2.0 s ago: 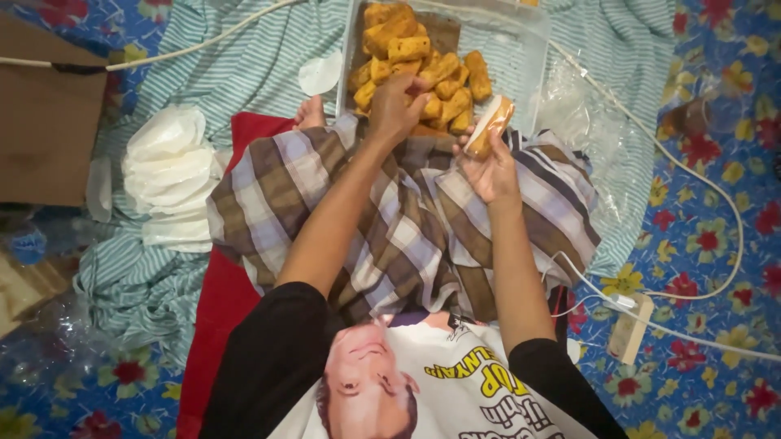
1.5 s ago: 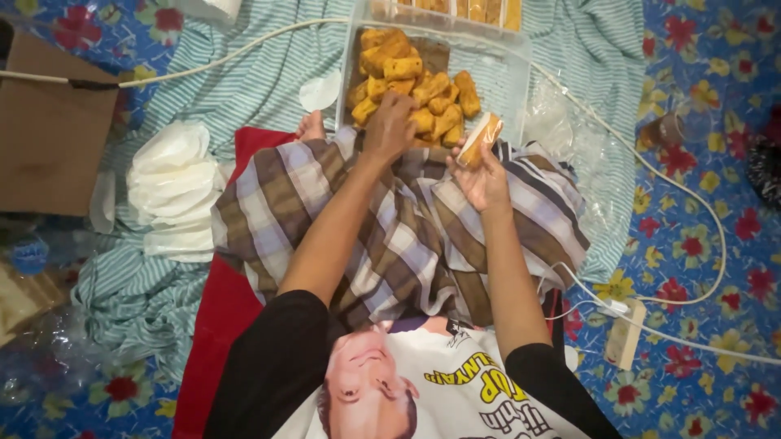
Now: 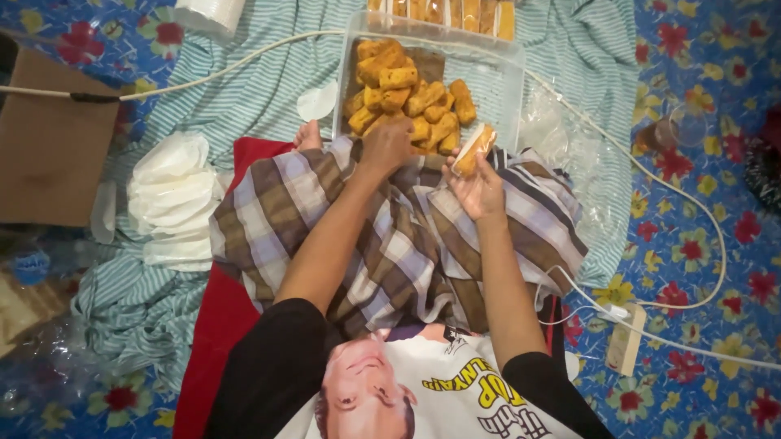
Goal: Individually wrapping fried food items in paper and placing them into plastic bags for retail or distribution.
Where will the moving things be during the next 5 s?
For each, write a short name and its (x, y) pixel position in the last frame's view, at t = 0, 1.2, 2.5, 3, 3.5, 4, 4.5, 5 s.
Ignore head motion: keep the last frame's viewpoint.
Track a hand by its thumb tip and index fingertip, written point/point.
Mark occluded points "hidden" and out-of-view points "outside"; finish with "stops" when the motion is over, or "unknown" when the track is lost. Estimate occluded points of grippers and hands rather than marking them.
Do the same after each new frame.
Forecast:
left hand: (413, 143)/(409, 133) (420, 131)/(412, 136) (409, 129)/(410, 120) (418, 134)/(411, 141) (448, 157)/(445, 148) (448, 171)/(452, 148) (442, 155)/(441, 144) (447, 174)/(448, 163)
right hand: (481, 151)/(465, 146) (484, 148)/(463, 140) (483, 157)/(465, 145) (470, 180)/(466, 138) (455, 178)/(468, 146) (454, 170)/(471, 147) stops

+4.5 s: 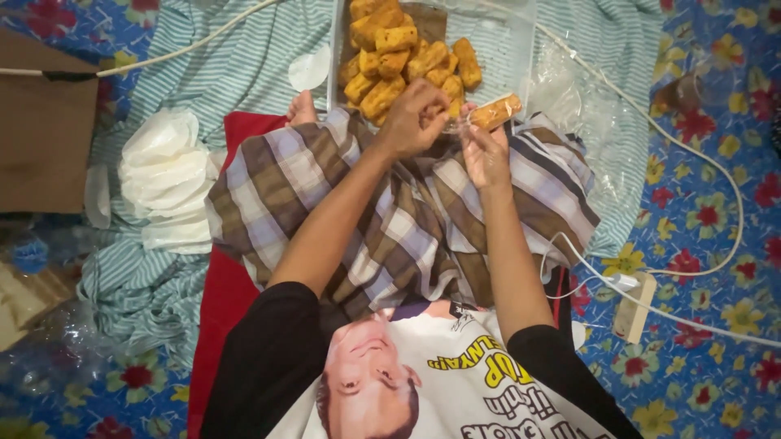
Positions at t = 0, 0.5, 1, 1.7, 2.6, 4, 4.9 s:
left hand: (450, 118)/(448, 106) (455, 139)/(455, 127) (458, 144)/(452, 131) (462, 131)/(458, 126) (456, 131)/(467, 103) (453, 138)/(453, 135) (453, 131)/(446, 128)

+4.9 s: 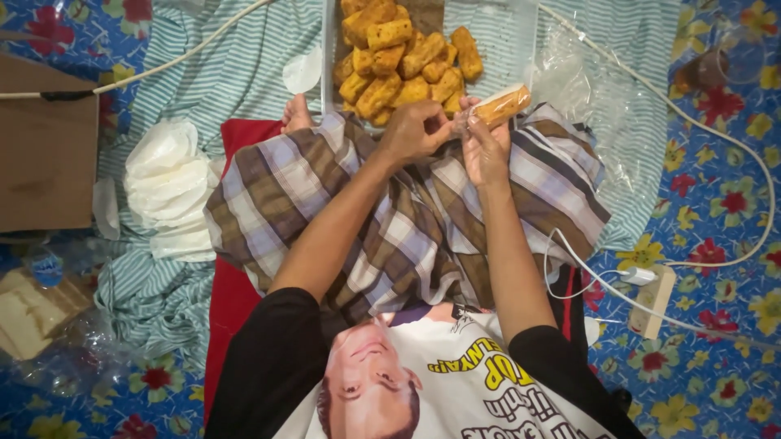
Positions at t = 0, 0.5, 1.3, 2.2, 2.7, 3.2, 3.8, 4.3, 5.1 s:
fried snack with white paper in a clear plastic bag: (502, 106) (499, 105) (496, 107) (499, 103) (501, 103) (497, 107) (512, 125) (506, 121) (503, 120)
left hand: (453, 129)/(445, 126) (457, 130)/(456, 121) (466, 133)/(466, 134) (462, 137)/(456, 135) (458, 144)/(452, 143) (462, 138)/(459, 141) (440, 134)/(442, 127) (434, 149)/(436, 142) (434, 146)/(436, 143)
right hand: (468, 119)/(488, 103) (468, 119)/(486, 102) (466, 120)/(484, 103) (466, 119)/(487, 100) (470, 121)/(487, 102) (464, 129)/(484, 104) (479, 134)/(499, 115) (474, 136)/(494, 115) (469, 136)/(489, 112)

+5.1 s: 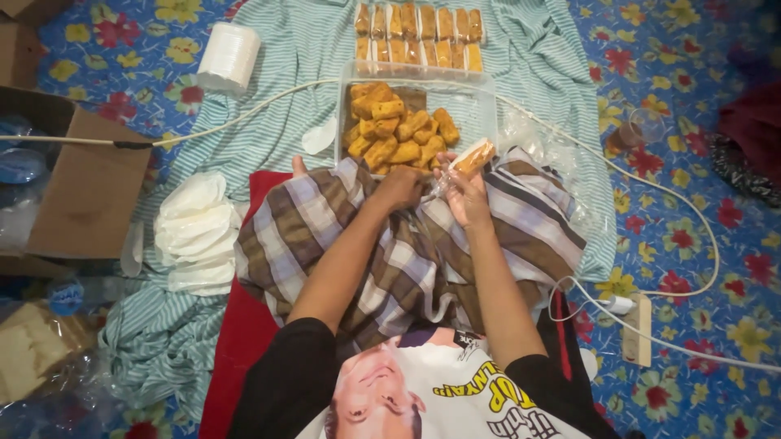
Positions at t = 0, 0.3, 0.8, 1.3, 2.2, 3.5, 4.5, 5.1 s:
fried snack with white paper in a clear plastic bag: (472, 159) (468, 158) (471, 153) (486, 121) (463, 126) (459, 137) (451, 133) (445, 145)
left hand: (422, 189)/(424, 189) (422, 193)/(424, 186) (422, 193)/(420, 187) (429, 161)/(431, 157) (439, 154)/(439, 157) (435, 176)/(434, 172) (433, 173)/(432, 169) (432, 169)/(428, 172)
right hand: (448, 173)/(461, 155) (444, 173)/(457, 154) (447, 168)/(458, 150) (461, 138)/(474, 120) (440, 142)/(453, 124) (438, 155)/(448, 137) (434, 153)/(439, 132) (445, 150)/(435, 147)

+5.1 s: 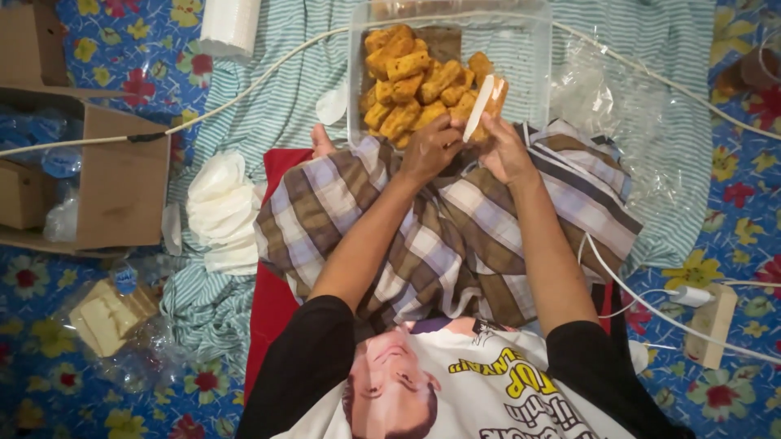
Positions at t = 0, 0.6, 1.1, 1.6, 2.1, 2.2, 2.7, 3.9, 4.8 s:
fried snack with white paper in a clear plastic bag: (486, 109) (473, 121) (470, 128) (467, 130) (462, 127) stops
left hand: (467, 141)/(461, 146) (458, 132)/(449, 145) (456, 133)/(452, 142) (454, 130)/(444, 127) (444, 111)/(440, 103) (456, 122)/(443, 99) (454, 120)/(443, 92) (447, 107)/(442, 95) (443, 98)/(443, 93)
right hand: (486, 114)/(474, 109) (471, 126)/(460, 127) (471, 138)/(457, 130) (463, 143)/(452, 132) (452, 162)/(450, 136) (447, 169)/(449, 134) (452, 167)/(455, 138) (448, 170)/(445, 127) (453, 164)/(449, 123)

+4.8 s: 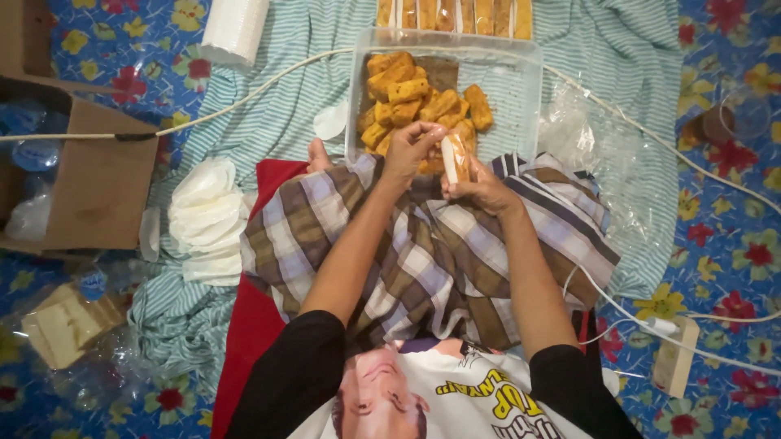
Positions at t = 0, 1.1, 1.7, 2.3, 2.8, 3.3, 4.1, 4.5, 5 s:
fried snack with white paper in a clear plastic bag: (455, 160) (454, 159) (450, 160) (451, 156) (450, 155) (451, 160) (447, 164) (442, 170) (441, 169)
left hand: (442, 130)/(441, 125) (434, 131)/(434, 119) (434, 127)/(435, 125) (439, 126)/(441, 120) (435, 120)/(435, 117) (445, 128)/(444, 125) (439, 127)/(438, 133) (449, 137)/(430, 142) (435, 129)/(424, 136)
right hand: (448, 192)/(446, 153) (447, 197)/(444, 158) (444, 193)/(440, 155) (447, 185)/(443, 145) (446, 188)/(444, 145) (443, 196)/(443, 146) (441, 201)/(436, 146) (433, 202)/(433, 158) (432, 202)/(430, 162)

